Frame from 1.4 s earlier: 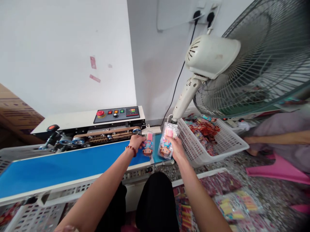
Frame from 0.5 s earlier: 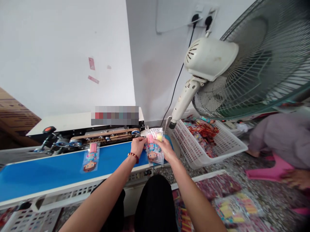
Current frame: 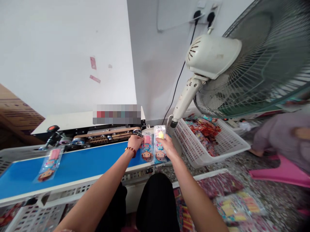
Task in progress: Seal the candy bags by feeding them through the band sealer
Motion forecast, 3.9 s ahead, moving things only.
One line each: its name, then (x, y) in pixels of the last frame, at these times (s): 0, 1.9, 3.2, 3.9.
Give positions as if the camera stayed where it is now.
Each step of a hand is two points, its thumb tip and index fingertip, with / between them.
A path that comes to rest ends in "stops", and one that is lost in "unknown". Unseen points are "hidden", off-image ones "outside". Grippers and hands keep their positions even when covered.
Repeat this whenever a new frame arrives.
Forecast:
small stack of candy bags: (160, 144) (157, 146) (166, 148) (157, 146)
pink candy bag: (147, 148) (72, 182) (147, 148) (125, 148)
left hand: (142, 139)/(142, 142) (73, 182)/(73, 185) (150, 142)/(145, 145) (125, 144)/(121, 145)

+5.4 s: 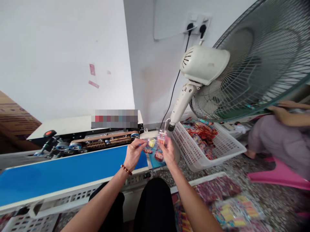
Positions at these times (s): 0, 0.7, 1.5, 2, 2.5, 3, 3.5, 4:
small stack of candy bags: (161, 147) (165, 148) (157, 149) (157, 148) (158, 151) (154, 151) stops
yellow candy bag: (151, 145) (150, 145) (125, 153) (86, 163) (86, 163) hidden hidden hidden
orange striped candy bag: hidden hidden hidden (151, 153) (126, 156) (103, 158) stops
pink candy bag: hidden hidden hidden hidden hidden hidden (147, 151) (123, 154)
left hand: (146, 144)/(146, 145) (147, 140)/(145, 142) (125, 148)/(121, 146) (148, 144)/(146, 147) unknown
right hand: (159, 143)/(161, 140) (164, 142)/(166, 140) (155, 143)/(157, 141) (156, 143)/(156, 141) (155, 144)/(157, 142) (149, 145)/(152, 143) unknown

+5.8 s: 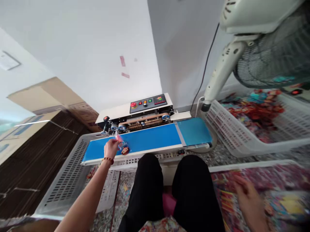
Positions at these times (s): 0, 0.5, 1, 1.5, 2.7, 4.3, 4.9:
pink candy bag: (122, 144) (153, 140) (174, 135) (178, 129) (177, 130) hidden hidden
left hand: (120, 141)/(119, 143) (151, 140)/(146, 138) (172, 130)/(173, 131) (172, 126)/(172, 130) (174, 124)/(171, 129) unknown

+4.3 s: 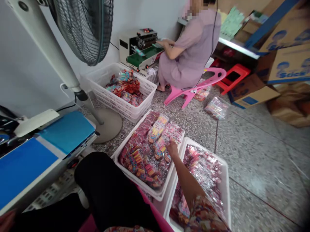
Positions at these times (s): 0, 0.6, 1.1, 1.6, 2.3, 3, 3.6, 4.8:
large stack of candy bags: (162, 147) (161, 147) (160, 148) (157, 140) (60, 143) (65, 131) (70, 124) (58, 129)
right hand: (168, 146)/(168, 143) (163, 145)/(166, 138) (162, 149)/(163, 142) (160, 142)/(161, 136) (57, 137)/(54, 122) (53, 132)/(57, 123) (56, 125)/(61, 120) (40, 127)/(50, 122)

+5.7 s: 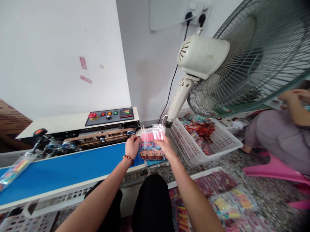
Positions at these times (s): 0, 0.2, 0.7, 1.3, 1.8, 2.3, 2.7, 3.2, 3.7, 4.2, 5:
pink candy bag: (144, 144) (144, 145) (124, 149) (73, 160) (73, 160) hidden hidden hidden hidden hidden hidden
pink candy bag: hidden hidden hidden (147, 144) (131, 148) (95, 157) (95, 157) (95, 157) hidden hidden hidden
pink candy bag: hidden hidden hidden hidden hidden hidden hidden (146, 147) (125, 148) (86, 157) (86, 157)
yellow candy bag: hidden hidden hidden hidden hidden hidden hidden hidden hidden (147, 144) (139, 138)
left hand: (139, 140)/(141, 141) (138, 141)/(139, 144) (118, 142)/(117, 142) (140, 138)/(142, 141) (126, 140)/(127, 143) (141, 141)/(142, 144) (145, 138)/(145, 140) unknown
right hand: (153, 140)/(155, 137) (154, 139)/(156, 138) (154, 140)/(155, 137) (154, 139)/(156, 138) (155, 139)/(157, 137) (154, 140)/(156, 137) (154, 140)/(155, 138) (156, 139)/(157, 138) (155, 140)/(157, 138) (156, 140)/(157, 138) (159, 138)/(161, 136)

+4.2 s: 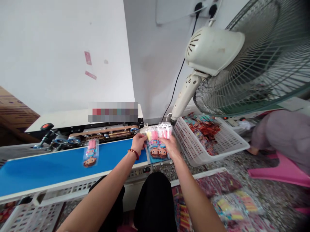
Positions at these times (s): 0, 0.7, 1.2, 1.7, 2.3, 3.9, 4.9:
large stack of candy bags: (159, 142) (163, 139) (172, 142) (157, 141) (162, 141) (163, 141) (158, 142)
yellow candy bag: (150, 142) (143, 135) (145, 142) (114, 145) (114, 145) hidden hidden
pink candy bag: hidden hidden hidden hidden (148, 145) (36, 164) hidden
orange striped candy bag: hidden hidden hidden hidden hidden (136, 142) (58, 159)
left hand: (147, 136)/(146, 137) (139, 132)/(139, 133) (143, 135)/(140, 137) (129, 138)/(128, 139) (142, 137)/(142, 138) (132, 137)/(131, 139) (152, 134)/(148, 136)
right hand: (159, 138)/(160, 136) (162, 136)/(165, 134) (171, 139)/(173, 136) (156, 138)/(157, 135) (159, 138)/(161, 135) (157, 138)/(159, 136) (157, 137)/(157, 135)

